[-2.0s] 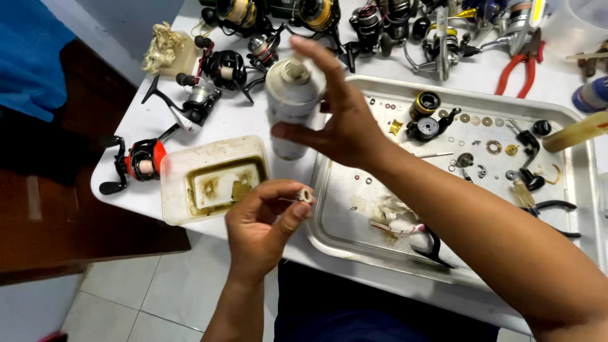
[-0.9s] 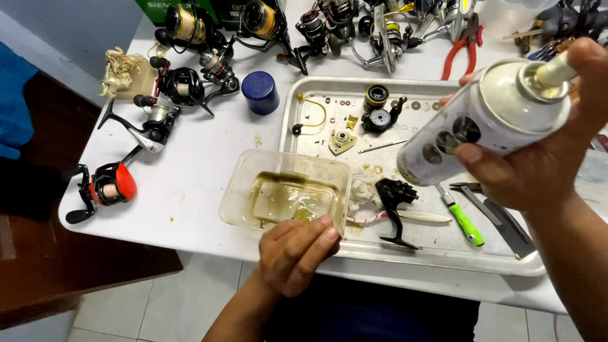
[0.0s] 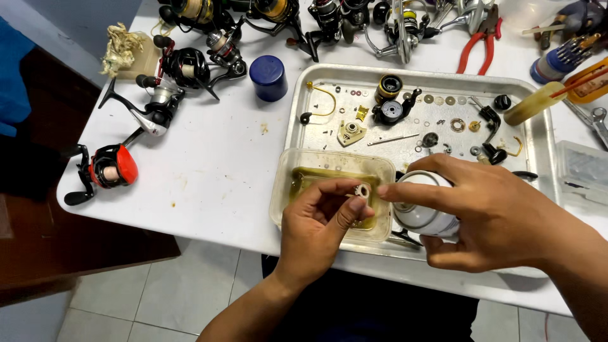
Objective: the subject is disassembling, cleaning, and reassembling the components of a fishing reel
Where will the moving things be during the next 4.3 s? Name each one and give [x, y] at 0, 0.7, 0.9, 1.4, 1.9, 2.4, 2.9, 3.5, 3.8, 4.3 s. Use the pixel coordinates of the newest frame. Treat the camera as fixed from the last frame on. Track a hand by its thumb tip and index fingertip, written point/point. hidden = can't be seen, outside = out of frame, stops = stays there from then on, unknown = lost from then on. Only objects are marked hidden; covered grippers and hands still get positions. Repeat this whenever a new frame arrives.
white aerosol spray can: [427, 204] [405, 200] [403, 200] stops
right hand: [429, 250]/[383, 190] [412, 243]/[364, 186] [409, 243]/[363, 186] [407, 245]/[362, 187] [403, 244]/[361, 184] stops

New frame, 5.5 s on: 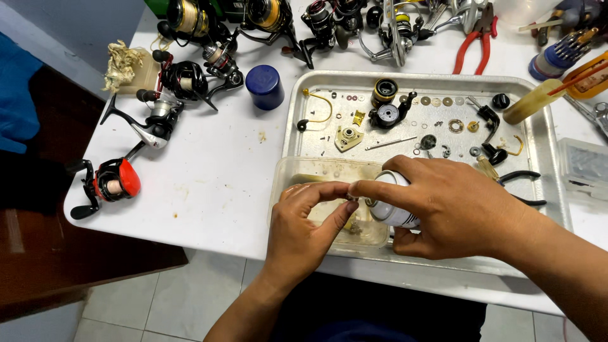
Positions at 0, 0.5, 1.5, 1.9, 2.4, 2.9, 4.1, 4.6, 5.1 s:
white aerosol spray can: [394, 201] [398, 200] [390, 205] [391, 205] [391, 205] [391, 206] [391, 204] [400, 180] [252, 99]
small ring-shaped reel bearing: [351, 197] [348, 194] [338, 201] [338, 201] [338, 202] [340, 201] [341, 197] [347, 199] [351, 202]
right hand: [398, 242]/[352, 189] [403, 246]/[360, 187] [392, 248]/[350, 194] [393, 249]/[351, 195] [393, 245]/[351, 196] [394, 244]/[351, 195] [395, 247]/[351, 198] [388, 220]/[361, 159] [228, 140]/outside

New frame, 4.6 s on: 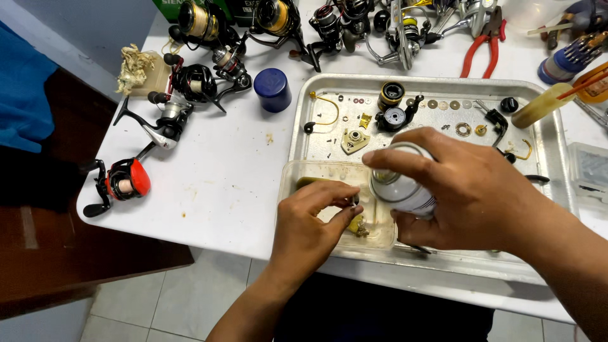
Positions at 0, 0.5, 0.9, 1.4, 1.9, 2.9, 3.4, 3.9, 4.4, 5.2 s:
white aerosol spray can: [407, 182] [261, 101] [218, 142] [228, 160] stops
small ring-shaped reel bearing: [353, 200] [357, 204] [344, 202] [351, 201] [353, 194] [407, 171] [423, 179] [425, 185] [428, 187] [446, 188]
left hand: [361, 208]/[357, 190] [356, 216]/[363, 194] [349, 209]/[350, 197] [351, 206]/[346, 198] [350, 204]/[345, 169] [346, 214]/[361, 199] [342, 212]/[355, 205] [340, 205]/[352, 196] [341, 212]/[344, 218] [353, 216]/[365, 197]
right hand: [394, 221]/[367, 161] [238, 141]/[270, 2] [204, 171]/[186, 66] [224, 203]/[195, 96] [371, 193]/[356, 181] [412, 184]/[404, 162] [421, 191]/[417, 173] [419, 192]/[417, 176] [423, 198]/[421, 182] [444, 193]/[441, 179]

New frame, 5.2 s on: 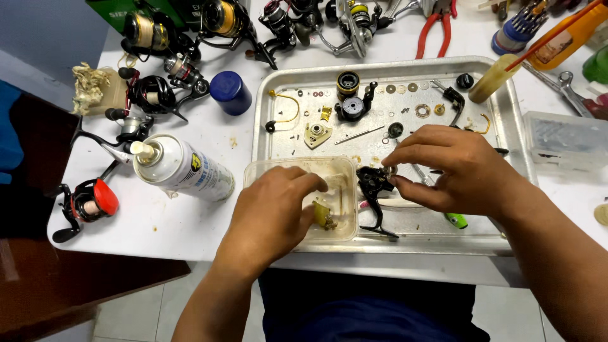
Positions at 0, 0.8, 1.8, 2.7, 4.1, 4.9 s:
small ring-shaped reel bearing: [391, 171] [432, 155] [443, 185] [429, 171] [406, 161] [388, 128]
black reel body with foot: [375, 196] [390, 198] [403, 203] [391, 192] [385, 198] [385, 198]
left hand: [311, 209]/[323, 188] [378, 187]/[381, 174] [402, 204]/[402, 172] [398, 187]/[399, 158] [409, 166]/[413, 151] [387, 132]/[390, 115]
right hand: [391, 176]/[385, 163] [431, 164]/[430, 148] [438, 195]/[445, 169] [427, 186]/[429, 160] [448, 163]/[451, 128] [523, 46]/[546, 31]

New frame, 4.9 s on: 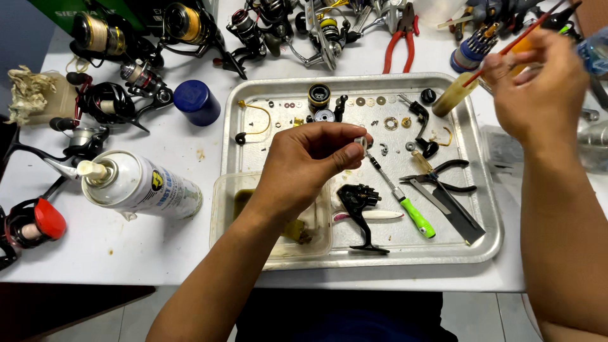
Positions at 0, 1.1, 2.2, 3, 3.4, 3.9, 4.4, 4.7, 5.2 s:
small ring-shaped reel bearing: [362, 145] [356, 166] [373, 175] [378, 195] [380, 197] [381, 202] [382, 206] [381, 204] [379, 200]
crumpled white tissue: hidden [368, 173] [383, 172] [374, 180] [381, 187] [419, 190] [386, 208] [385, 204] [383, 196]
left hand: [362, 150]/[364, 132] [353, 176]/[357, 157] [374, 191]/[369, 165] [384, 218]/[386, 186] [382, 219]/[379, 192] [381, 212]/[381, 188] [383, 223]/[382, 199] [381, 222]/[380, 200] [386, 219]/[381, 200]
right hand: [481, 68]/[500, 56] [368, 174]/[366, 153] [387, 180]/[389, 160] [417, 208]/[390, 193] [418, 192]/[393, 199] [418, 194]/[378, 193] [430, 225]/[395, 206] [418, 232]/[385, 207] [429, 210]/[385, 199]

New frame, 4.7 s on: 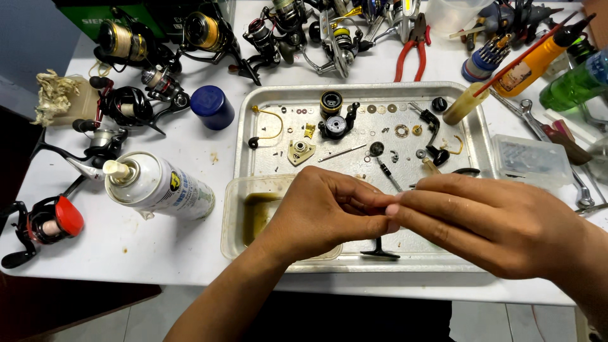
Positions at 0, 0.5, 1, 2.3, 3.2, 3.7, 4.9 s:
small ring-shaped reel bearing: [393, 209] [391, 205] [397, 214] [395, 199] [393, 183] [382, 179] [333, 166]
crumpled white tissue: [398, 209] [397, 201] [404, 211] [429, 196] [424, 181] [433, 169] [363, 155]
left hand: [393, 227]/[392, 205] [399, 224]/[394, 205] [401, 233]/[400, 210] [397, 208]/[398, 198] [394, 188]/[392, 179] [386, 197]/[382, 167] [332, 181]/[333, 156]
right hand: [432, 237]/[398, 212] [442, 215]/[399, 204] [439, 225]/[409, 207] [404, 191]/[399, 202] [400, 175]/[397, 181] [441, 165]/[431, 156] [353, 160]/[355, 153]

